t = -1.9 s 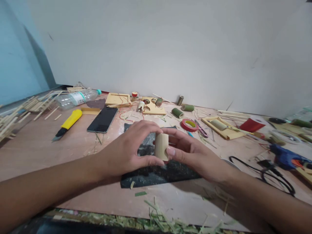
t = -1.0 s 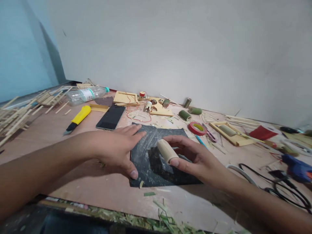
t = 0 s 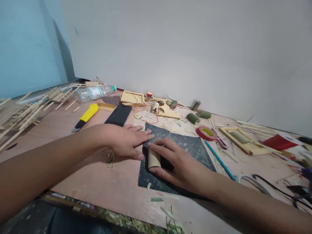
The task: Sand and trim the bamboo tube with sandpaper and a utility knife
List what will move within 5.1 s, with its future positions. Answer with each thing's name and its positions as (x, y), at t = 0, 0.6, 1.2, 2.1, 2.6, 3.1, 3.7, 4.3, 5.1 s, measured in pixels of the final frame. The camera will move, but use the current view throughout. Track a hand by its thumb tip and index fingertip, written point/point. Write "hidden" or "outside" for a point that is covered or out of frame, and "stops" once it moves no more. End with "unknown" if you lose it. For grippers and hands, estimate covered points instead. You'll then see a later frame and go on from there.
short pale bamboo tube: (154, 159) (158, 154) (154, 166) (149, 175) (153, 183) (155, 171) (177, 139) (183, 153) (181, 162)
right hand: (152, 173)/(146, 149) (151, 170)/(149, 154) (151, 171)/(154, 167) (148, 178)/(148, 169) (152, 181)/(156, 173) (154, 171)/(155, 165) (173, 140)/(173, 136) (194, 141)/(171, 145) (189, 160)/(174, 150)

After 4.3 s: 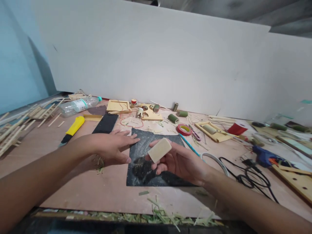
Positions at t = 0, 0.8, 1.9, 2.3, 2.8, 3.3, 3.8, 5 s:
short pale bamboo tube: (159, 150) (157, 158) (135, 165) (133, 162) (135, 174) (128, 182) (135, 160) (139, 155)
left hand: (130, 162)/(140, 140) (130, 162)/(139, 140) (136, 147)/(140, 138) (136, 143)/(141, 134) stops
right hand: (166, 139)/(150, 146) (162, 155)/(152, 150) (134, 175)/(131, 172) (133, 170)/(127, 163) (133, 190)/(126, 175) (126, 195)/(121, 184) (133, 168)/(128, 160) (137, 162)/(133, 153)

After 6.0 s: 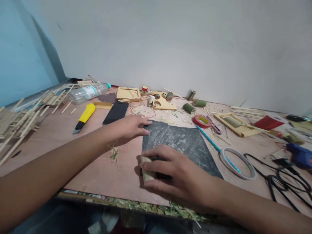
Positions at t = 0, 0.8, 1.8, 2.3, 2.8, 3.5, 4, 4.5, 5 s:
short pale bamboo tube: (148, 170) (150, 162) (151, 160) (152, 160) (156, 151) (162, 148) (170, 148) (166, 149) (160, 152)
right hand: (146, 190)/(139, 176) (149, 176)/(142, 161) (155, 173)/(151, 149) (155, 174)/(151, 149) (157, 164)/(158, 144) (164, 158)/(155, 137) (175, 142)/(158, 136) (165, 152)/(158, 142) (156, 160)/(155, 150)

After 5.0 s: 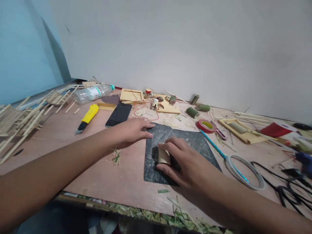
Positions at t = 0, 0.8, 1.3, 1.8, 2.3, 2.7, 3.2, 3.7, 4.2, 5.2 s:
short pale bamboo tube: (164, 156) (170, 144) (168, 144) (157, 149) (152, 143) (153, 135) (150, 148) (146, 154) (158, 137) (175, 164)
left hand: (152, 136)/(155, 126) (152, 136)/(155, 125) (147, 157)/(159, 126) (147, 176)/(152, 128) (148, 175)/(148, 129) (148, 176)/(147, 129) (148, 176)/(147, 128) (148, 177)/(147, 128) (148, 177)/(147, 128) (152, 181)/(162, 134)
right hand: (160, 165)/(158, 154) (175, 137)/(173, 149) (169, 144)/(164, 137) (157, 159)/(153, 142) (151, 153)/(148, 140) (152, 144)/(149, 136) (150, 154)/(148, 142) (149, 156)/(145, 142) (156, 145)/(157, 137) (173, 174)/(172, 161)

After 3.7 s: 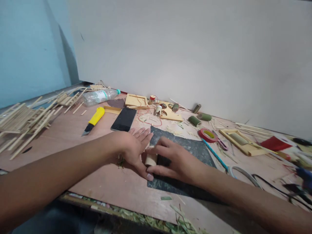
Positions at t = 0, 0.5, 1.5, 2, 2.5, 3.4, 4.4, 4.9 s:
short pale bamboo tube: (151, 158) (163, 143) (179, 170) (175, 161) (169, 169) (164, 175) (181, 149) (187, 141)
left hand: (152, 182)/(151, 133) (152, 181)/(151, 133) (156, 186)/(167, 140) (154, 186)/(166, 141) unknown
right hand: (154, 160)/(150, 146) (161, 150)/(161, 142) (177, 180)/(176, 167) (173, 172)/(170, 159) (171, 174)/(171, 163) (164, 180)/(164, 167) (175, 158)/(178, 152) (196, 128)/(182, 144)

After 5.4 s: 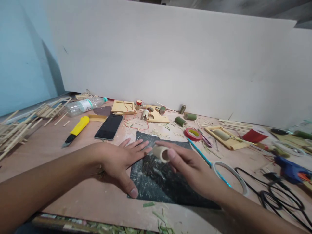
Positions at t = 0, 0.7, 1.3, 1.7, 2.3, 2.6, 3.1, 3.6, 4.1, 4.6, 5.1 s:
short pale bamboo tube: (161, 153) (152, 178) (152, 180) (164, 155) (169, 148) (168, 150) (162, 168) (169, 162) (167, 172) (168, 170) (182, 150)
right hand: (166, 151)/(154, 147) (154, 188)/(155, 180) (154, 187)/(157, 175) (160, 167)/(162, 160) (175, 135)/(166, 152) (174, 137)/(161, 152) (164, 176)/(158, 163) (168, 174)/(168, 163) (169, 174)/(169, 164) (170, 175)/(169, 165) (180, 157)/(181, 154)

